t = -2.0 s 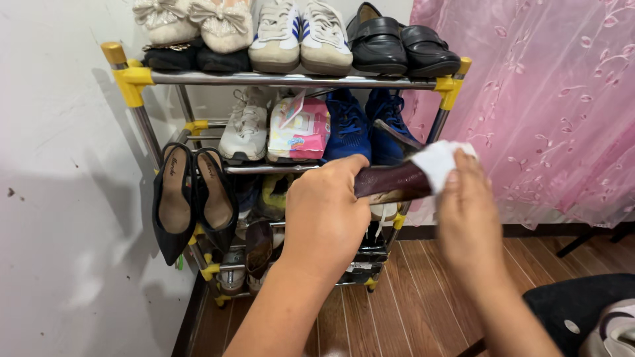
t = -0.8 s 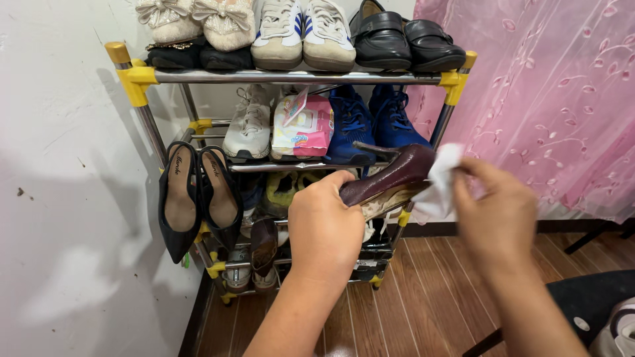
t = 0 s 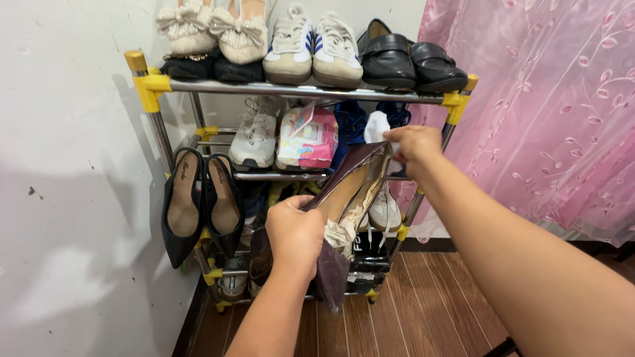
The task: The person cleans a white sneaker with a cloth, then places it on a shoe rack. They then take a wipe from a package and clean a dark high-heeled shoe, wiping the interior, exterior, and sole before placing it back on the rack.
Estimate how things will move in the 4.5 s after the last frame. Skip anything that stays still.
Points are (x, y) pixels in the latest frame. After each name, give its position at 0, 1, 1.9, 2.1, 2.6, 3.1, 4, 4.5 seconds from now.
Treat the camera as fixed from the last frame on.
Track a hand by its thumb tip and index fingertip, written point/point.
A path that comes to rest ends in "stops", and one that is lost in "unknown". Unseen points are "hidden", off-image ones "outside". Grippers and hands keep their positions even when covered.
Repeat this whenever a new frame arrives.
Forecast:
burgundy high-heeled shoe: (343, 211) (329, 195) (382, 174) (393, 172) (404, 164) (452, 146) (421, 198) (426, 212)
white wet wipe: (379, 129) (370, 146) stops
crumpled beige cloth: (339, 236) (332, 219) (381, 185) (397, 187) (419, 179) (444, 171) (437, 185) (425, 194)
left hand: (320, 215)/(316, 199) (317, 203)/(315, 202) (364, 215)/(343, 187) (377, 221)/(365, 186) (398, 221)/(420, 175) (428, 201)/(424, 174) (404, 181)/(391, 93) (395, 235)/(385, 204)
right hand: (388, 134)/(387, 134) (322, 230)/(319, 204) (370, 187)/(369, 187) (382, 186)/(380, 180) (395, 182)/(391, 178) (420, 176)/(428, 168) (436, 191)/(423, 173) (429, 212)/(407, 203)

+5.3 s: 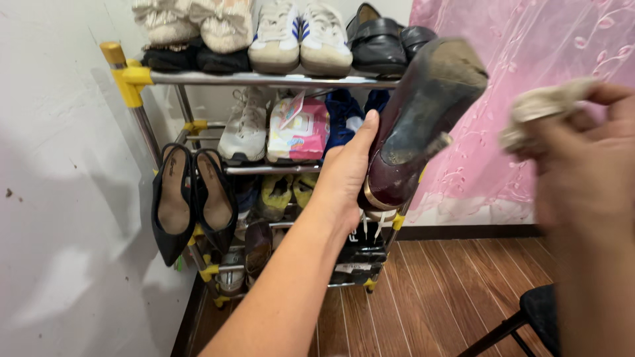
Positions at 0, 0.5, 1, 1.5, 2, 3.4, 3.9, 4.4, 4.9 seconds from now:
burgundy high-heeled shoe: (417, 124) (418, 128) (421, 142) (413, 145) (404, 134) (370, 193) (374, 186) (383, 183) (383, 181)
crumpled beige cloth: (541, 111) (411, 135) (429, 107) (417, 114) (385, 156) (374, 146) (354, 196) (420, 130) (395, 151)
left hand: (373, 115)/(394, 139) (384, 115)/(396, 155) (398, 116)/(410, 149) (390, 118)/(403, 151) (371, 124)/(384, 158) (342, 172)/(359, 194) (338, 177)/(357, 197) (346, 167)/(367, 191) (350, 163)/(370, 188)
right hand: (534, 111)/(564, 98) (417, 160)/(413, 134) (437, 117)/(440, 100) (422, 131)/(423, 115) (405, 171)/(396, 151) (392, 155)/(388, 140) (382, 208)/(365, 188) (430, 135)/(428, 124) (413, 156)/(406, 141)

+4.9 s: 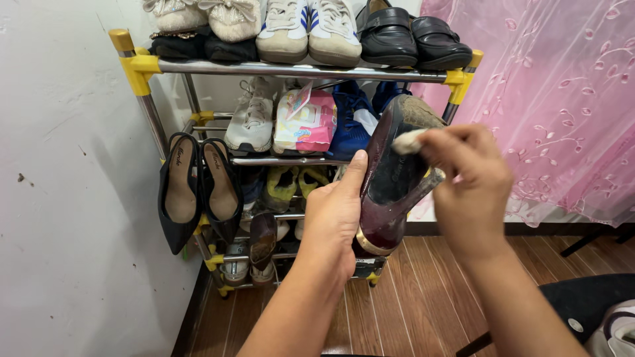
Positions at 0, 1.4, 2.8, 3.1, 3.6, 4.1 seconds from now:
burgundy high-heeled shoe: (394, 174) (391, 157) (390, 159) (380, 148) (395, 157) (389, 158)
crumpled beige cloth: (408, 143) (371, 179) (402, 110) (368, 183) (421, 108) (412, 125)
left hand: (360, 154)/(379, 180) (357, 148)/(375, 173) (359, 139)/(372, 178) (342, 134)/(361, 163) (357, 145)/(378, 174) (353, 146)/(377, 169)
right hand: (427, 148)/(420, 132) (394, 190)/(386, 176) (412, 118)/(409, 104) (391, 185)/(378, 176) (434, 114)/(433, 102) (429, 133)/(425, 118)

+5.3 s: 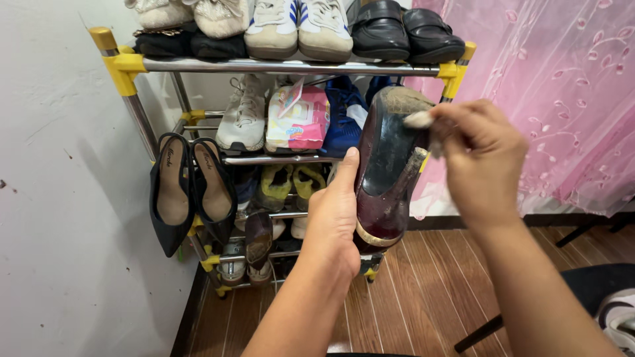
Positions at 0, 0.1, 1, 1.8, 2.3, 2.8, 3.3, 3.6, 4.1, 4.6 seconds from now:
burgundy high-heeled shoe: (387, 167) (389, 167) (367, 127) (371, 131) (368, 139) (368, 146) (367, 145) (343, 138) (348, 137) (358, 139)
crumpled beige cloth: (420, 120) (442, 113) (360, 158) (364, 152) (413, 145) (420, 122) (424, 112) (377, 155) (406, 133) (423, 134)
left hand: (351, 151)/(372, 171) (354, 153)/(375, 169) (327, 114)/(348, 130) (337, 122)/(359, 152) (387, 145)/(385, 149) (391, 152)/(381, 160) (386, 151)/(377, 159) (367, 143)/(354, 161) (377, 151)/(352, 165) (388, 157)/(361, 170)
right hand: (436, 122)/(428, 112) (449, 109)/(445, 102) (383, 168)/(371, 154) (388, 150)/(377, 144) (436, 146)/(435, 135) (438, 130)/(437, 118) (441, 122)/(441, 108) (410, 166)/(399, 147) (421, 148)/(419, 132) (435, 152)/(437, 138)

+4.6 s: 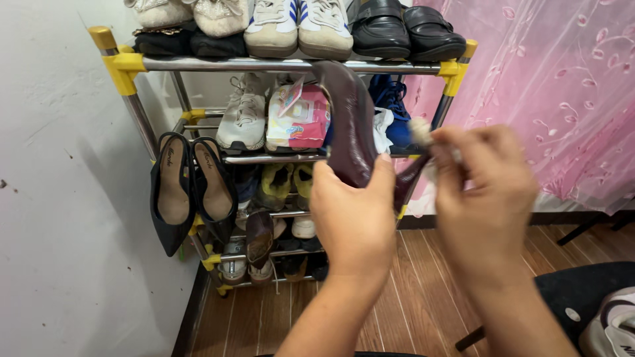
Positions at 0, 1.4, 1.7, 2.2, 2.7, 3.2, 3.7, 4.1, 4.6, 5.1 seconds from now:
burgundy high-heeled shoe: (355, 139) (368, 144) (368, 147) (364, 145) (379, 138) (348, 138) (336, 114) (369, 155) (376, 154) (385, 168)
crumpled beige cloth: (421, 132) (490, 130) (459, 138) (458, 156) (482, 141) (375, 186) (354, 145) (488, 63) (390, 127) (389, 138)
left hand: (385, 156)/(359, 170) (396, 153)/(380, 158) (395, 159)/(378, 162) (389, 166)/(366, 175) (397, 155)/(383, 154) (334, 132)/(352, 149) (320, 125)/(338, 140) (341, 134)/(361, 143) (352, 140)/(364, 143) (355, 152)/(373, 158)
right hand: (433, 151)/(434, 136) (512, 123)/(486, 116) (473, 132)/(456, 119) (466, 138)/(445, 136) (488, 131)/(470, 120) (370, 195)/(374, 172) (371, 157)/(367, 141) (496, 62)/(505, 49) (402, 139)/(403, 129) (404, 154)/(405, 146)

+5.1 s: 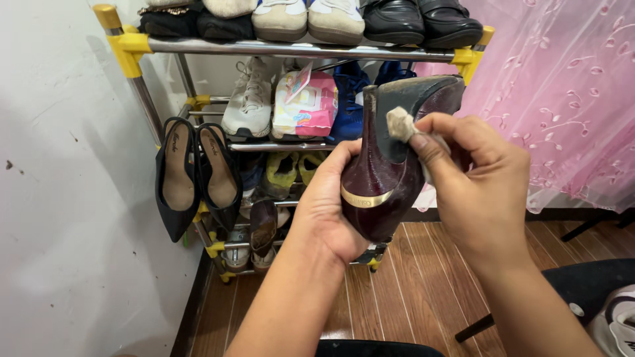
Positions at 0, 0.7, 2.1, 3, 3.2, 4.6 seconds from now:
burgundy high-heeled shoe: (395, 157) (394, 165) (390, 174) (400, 169) (389, 155) (405, 96)
crumpled beige cloth: (402, 125) (443, 95) (394, 138) (422, 122) (396, 152) (476, 109)
left hand: (365, 140)/(383, 147) (363, 152)/(385, 158) (356, 158)/(378, 161) (372, 148)/(387, 154) (362, 135)/(378, 142) (404, 102)/(389, 105)
right hand: (417, 142)/(418, 134) (450, 98)/(451, 93) (415, 146)/(411, 134) (436, 134)/(430, 122) (414, 164)/(414, 150) (451, 140)/(462, 117)

